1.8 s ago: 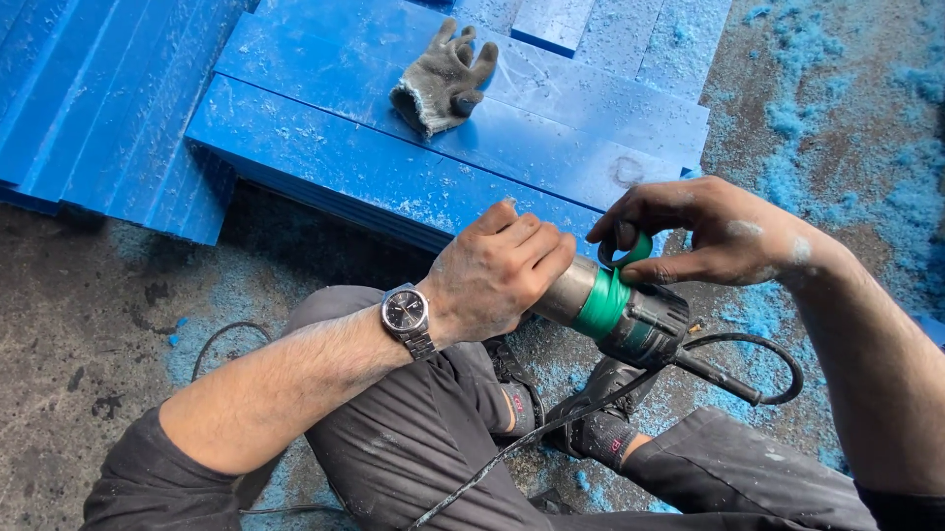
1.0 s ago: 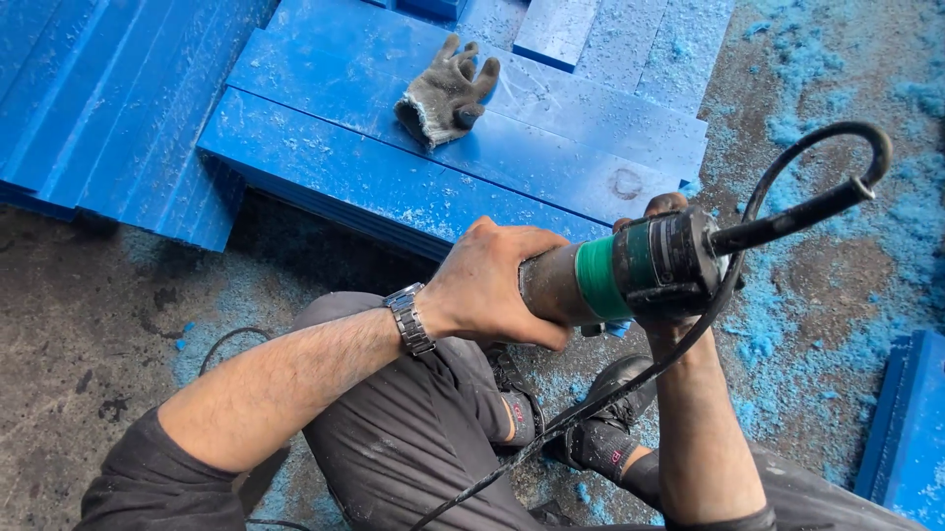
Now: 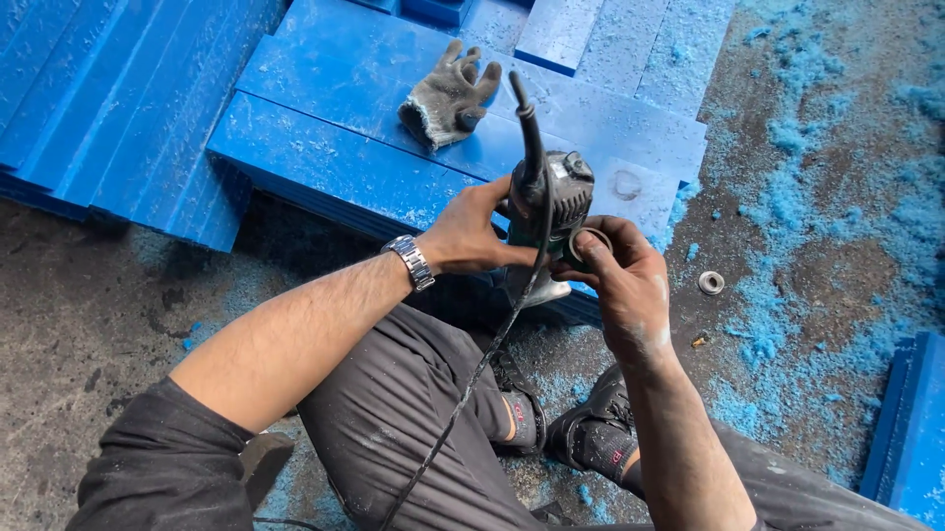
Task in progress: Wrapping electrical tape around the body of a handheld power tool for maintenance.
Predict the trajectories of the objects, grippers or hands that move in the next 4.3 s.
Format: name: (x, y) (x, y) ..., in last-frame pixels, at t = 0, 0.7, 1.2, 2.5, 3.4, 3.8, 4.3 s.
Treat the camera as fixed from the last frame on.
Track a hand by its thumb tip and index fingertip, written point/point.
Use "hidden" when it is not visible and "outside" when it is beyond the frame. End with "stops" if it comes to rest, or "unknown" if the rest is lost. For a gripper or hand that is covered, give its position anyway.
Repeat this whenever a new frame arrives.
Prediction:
corded trim router with green band: (543, 221) (520, 202) (572, 267) (645, 222) (612, 171) (597, 153) (646, 313)
green electrical tape roll: (589, 245) (586, 229) (624, 315) (636, 285) (597, 259) (606, 237) (614, 210)
left hand: (543, 261)/(539, 198) (533, 248)/(520, 152) (555, 309)/(579, 208) (587, 276)/(561, 214) (560, 250)/(524, 196) (547, 248)/(516, 190) (547, 336)/(560, 254)
right hand: (590, 235)/(581, 225) (613, 261)/(622, 219) (575, 281)/(617, 209) (682, 221)/(670, 196) (615, 274)/(603, 276) (640, 246)/(610, 250) (639, 219)/(601, 198)

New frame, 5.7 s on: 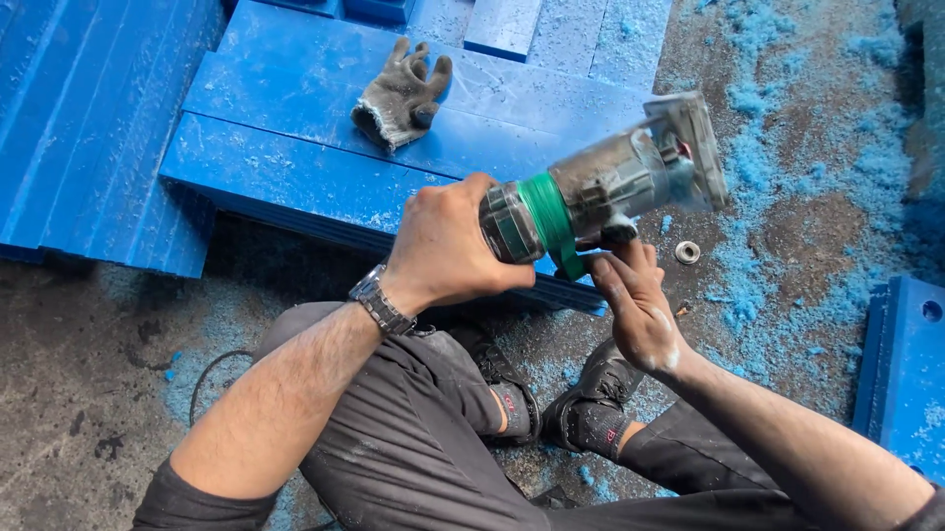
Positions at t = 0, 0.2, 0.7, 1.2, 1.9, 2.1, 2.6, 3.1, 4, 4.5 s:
corded trim router with green band: (591, 195) (609, 218) (620, 297) (584, 327) (604, 252) (588, 207) (582, 183) (623, 235) (519, 219) (511, 224)
green electrical tape roll: (579, 265) (580, 251) (584, 211) (773, 68) (720, 315) (707, 371) stops
tan tape-end strip: hidden hidden hidden hidden hidden (549, 285) (579, 277) hidden hidden (628, 264)
left hand: (528, 262)/(488, 207) (538, 289)/(513, 221) (528, 333)/(533, 262) (516, 358)/(509, 304) (535, 318)/(517, 264) (530, 296)/(526, 256) (502, 285)/(554, 274) (503, 342)/(587, 334) (542, 281)/(536, 242) (530, 279)/(534, 243)
right hand: (599, 269)/(578, 264) (604, 268)/(596, 252) (602, 212)/(568, 201) (814, 95)/(762, 91) (603, 316)/(588, 300) (586, 278)/(569, 263) (604, 252)/(571, 232) (598, 264)/(597, 226) (567, 264)/(565, 226) (578, 275)/(584, 252)

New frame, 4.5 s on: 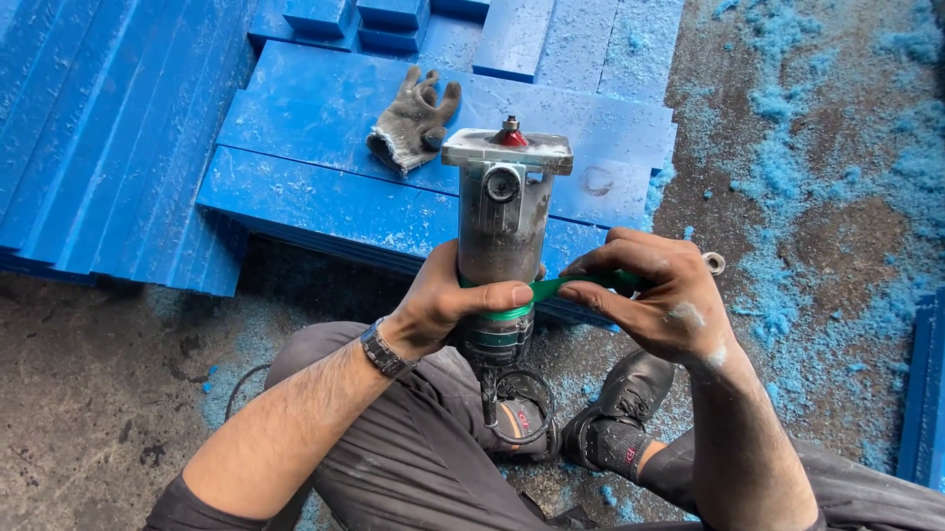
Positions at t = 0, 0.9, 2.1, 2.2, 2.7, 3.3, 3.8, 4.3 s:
corded trim router with green band: (502, 243) (496, 250) (488, 247) (494, 250) (504, 229) (572, 283) (593, 275) (581, 324)
tan tape-end strip: (613, 280) hidden (735, 289) (735, 289) (735, 289) (735, 289) (735, 289) hidden
left hand: (519, 297)/(529, 261) (522, 324)/(518, 261) (518, 305)/(528, 261) (523, 298)/(530, 260) (528, 256)/(522, 250) (524, 248)/(566, 200) (551, 317)/(555, 235) (531, 371)/(556, 301)
right hand: (571, 292)/(576, 269) (544, 316)/(549, 305) (500, 349)/(506, 253) (494, 341)/(516, 243) (508, 311)/(525, 273) (650, 254)/(587, 256) (641, 269)/(601, 213) (592, 373)/(567, 277)

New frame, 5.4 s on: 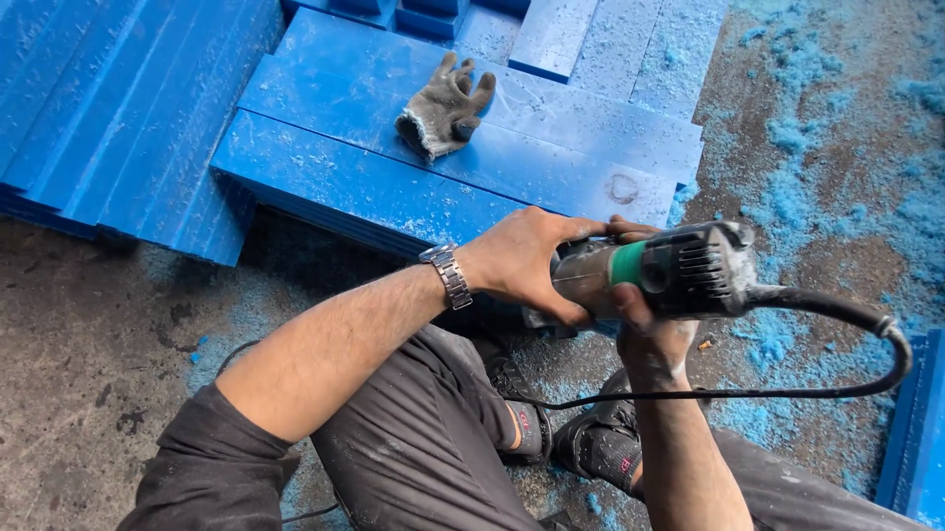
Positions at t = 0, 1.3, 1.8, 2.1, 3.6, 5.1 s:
corded trim router with green band: (628, 274) (639, 203) stops
grey work glove: (443, 111) (493, 133) (687, 236) (718, 231) (794, 261) (724, 268)
left hand: (577, 314)/(608, 227) (490, 122)/(473, 95) (718, 200)/(687, 183) (681, 248)/(712, 211) (685, 302)/(660, 279) (678, 348)/(661, 332)
right hand: (616, 295)/(634, 237) (618, 265)/(595, 210) (700, 237)/(710, 224) (702, 245)/(726, 227) (831, 249)/(809, 180) (743, 215)/(671, 196)

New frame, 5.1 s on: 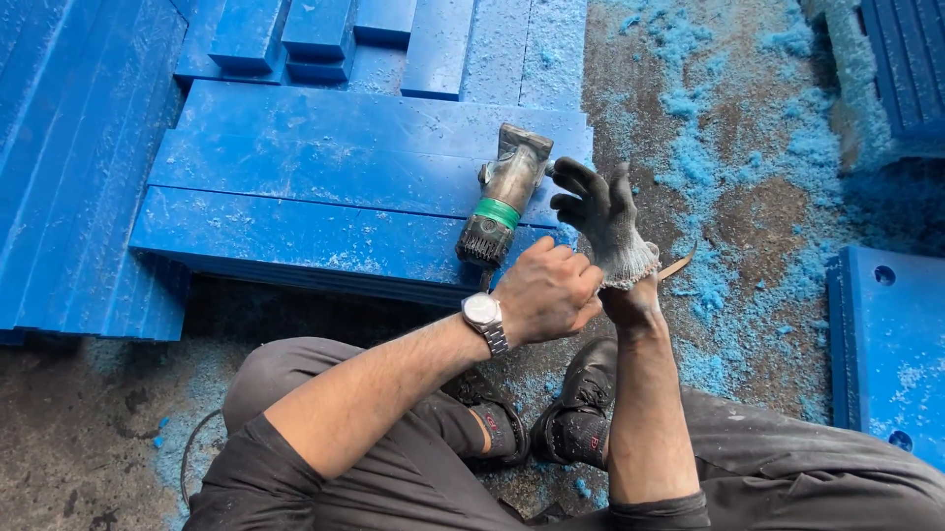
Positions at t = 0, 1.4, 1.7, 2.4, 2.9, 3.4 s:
corded trim router with green band: (503, 196) (503, 196) (509, 178) (604, 223) hidden hidden
grey work glove: (610, 224) (650, 254) (680, 249) (637, 270) hidden hidden
left hand: (599, 307)/(582, 297) (624, 330)/(612, 323) (535, 198)/(502, 157) (594, 273)/(565, 196) (563, 307)/(548, 298) (684, 255)/(657, 261)
right hand: (616, 171)/(559, 169) (725, 219)/(648, 182) (747, 209)/(682, 188) (613, 213)/(595, 208) unknown

